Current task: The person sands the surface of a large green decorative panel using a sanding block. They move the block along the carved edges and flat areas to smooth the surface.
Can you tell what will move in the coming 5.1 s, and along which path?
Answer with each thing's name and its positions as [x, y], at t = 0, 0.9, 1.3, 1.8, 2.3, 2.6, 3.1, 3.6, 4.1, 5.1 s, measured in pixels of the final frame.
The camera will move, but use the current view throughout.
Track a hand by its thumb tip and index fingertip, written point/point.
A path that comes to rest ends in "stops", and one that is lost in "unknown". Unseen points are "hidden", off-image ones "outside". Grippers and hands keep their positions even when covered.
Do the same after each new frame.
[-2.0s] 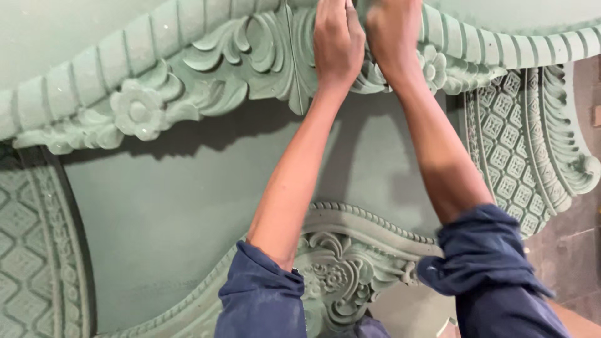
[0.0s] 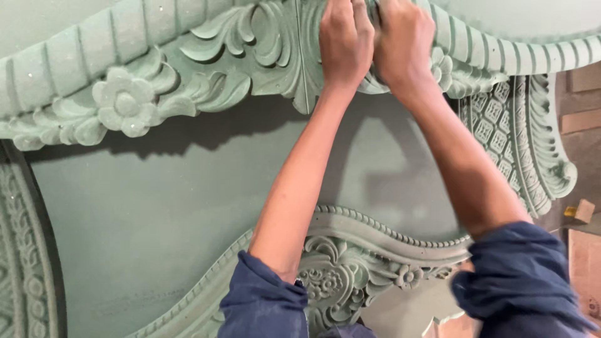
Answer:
small folded reddish-brown sandpaper: [374, 13] outside outside outside [429, 74] [410, 17] hidden hidden hidden hidden
left hand: outside outside outside outside [381, 4]/[377, 4] outside/[400, 11] outside outside outside outside
right hand: [391, 13]/[394, 10] outside outside outside [439, 62]/[426, 70] [483, 4]/[428, 23] outside outside outside outside

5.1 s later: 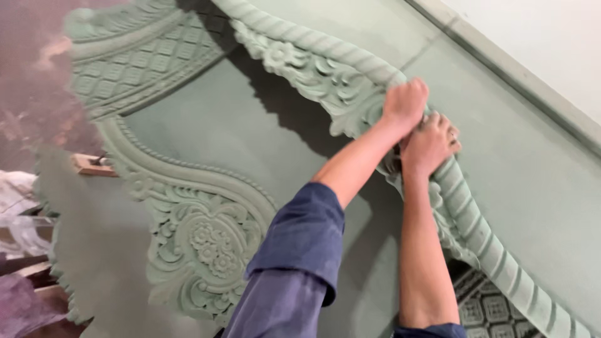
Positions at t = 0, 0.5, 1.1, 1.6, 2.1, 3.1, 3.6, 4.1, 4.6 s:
small folded reddish-brown sandpaper: hidden [398, 104] hidden hidden hidden [410, 96] [408, 92] [407, 90] [416, 79]
left hand: [418, 92]/[417, 92] [398, 109]/[388, 109] [417, 101]/[412, 95] [416, 93]/[416, 88] [418, 89]/[413, 90] [414, 99]/[405, 97] [407, 89]/[406, 86] [410, 87]/[402, 85] [415, 87]/[406, 88]
right hand: [426, 120]/[434, 119] [435, 122]/[441, 124] [434, 120]/[442, 120] [421, 134]/[446, 113] [420, 129]/[437, 110] [437, 129]/[451, 116] [434, 130]/[447, 120] [433, 131]/[448, 120] [431, 134]/[448, 122]

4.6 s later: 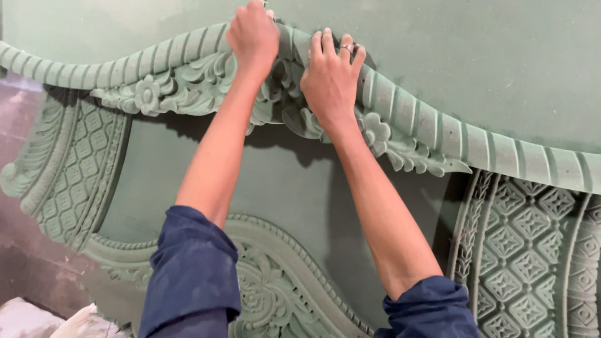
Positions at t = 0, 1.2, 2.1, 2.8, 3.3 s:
small folded reddish-brown sandpaper: [267, 9] [279, 38] [247, 28] [240, 50] [250, 75]
left hand: [273, 19]/[265, 26] [282, 42]/[272, 41] [256, 28]/[245, 36] [244, 47]/[239, 53] [257, 79]/[245, 81]
right hand: [318, 62]/[325, 35] [321, 58]/[331, 34] [322, 62]/[331, 39] [316, 62]/[322, 41] [312, 64]/[316, 45]

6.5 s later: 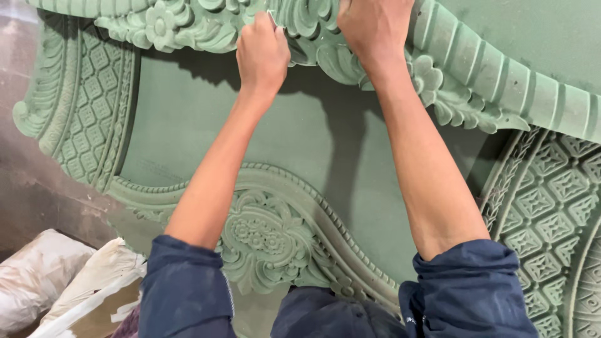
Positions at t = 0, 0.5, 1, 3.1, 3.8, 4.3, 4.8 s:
small folded reddish-brown sandpaper: [273, 21] [286, 37] [299, 55] [280, 60] [306, 86] [304, 52] [285, 42]
left hand: [279, 17]/[271, 16] [284, 22]/[278, 21] [276, 41]/[298, 46] [293, 4]/[294, 16] unknown

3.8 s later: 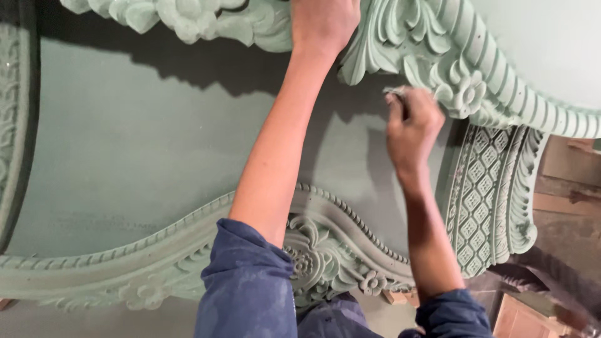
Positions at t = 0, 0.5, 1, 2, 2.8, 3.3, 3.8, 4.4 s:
small folded reddish-brown sandpaper: [397, 95] [399, 60] [385, 44] [398, 13] [408, 4] [404, 13] [401, 21] [402, 0]
right hand: [388, 92]/[394, 92] [389, 59]/[397, 60] [390, 58]/[398, 57] [394, 1]/[398, 6] [398, 14]/[399, 11] outside [397, 6]/[400, 22] outside/[400, 6]

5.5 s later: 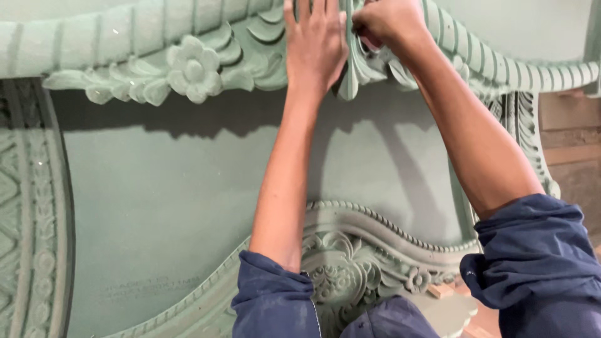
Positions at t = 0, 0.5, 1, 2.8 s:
small folded reddish-brown sandpaper: [368, 36] [381, 31] [395, 25] [377, 45]
left hand: [342, 11]/outside [339, 11]/[338, 10] [339, 17]/[341, 9] [350, 23]/[347, 24]
right hand: [364, 17]/[375, 31] [364, 11]/[375, 22] [380, 13]/[390, 25] [382, 44]/[388, 42]

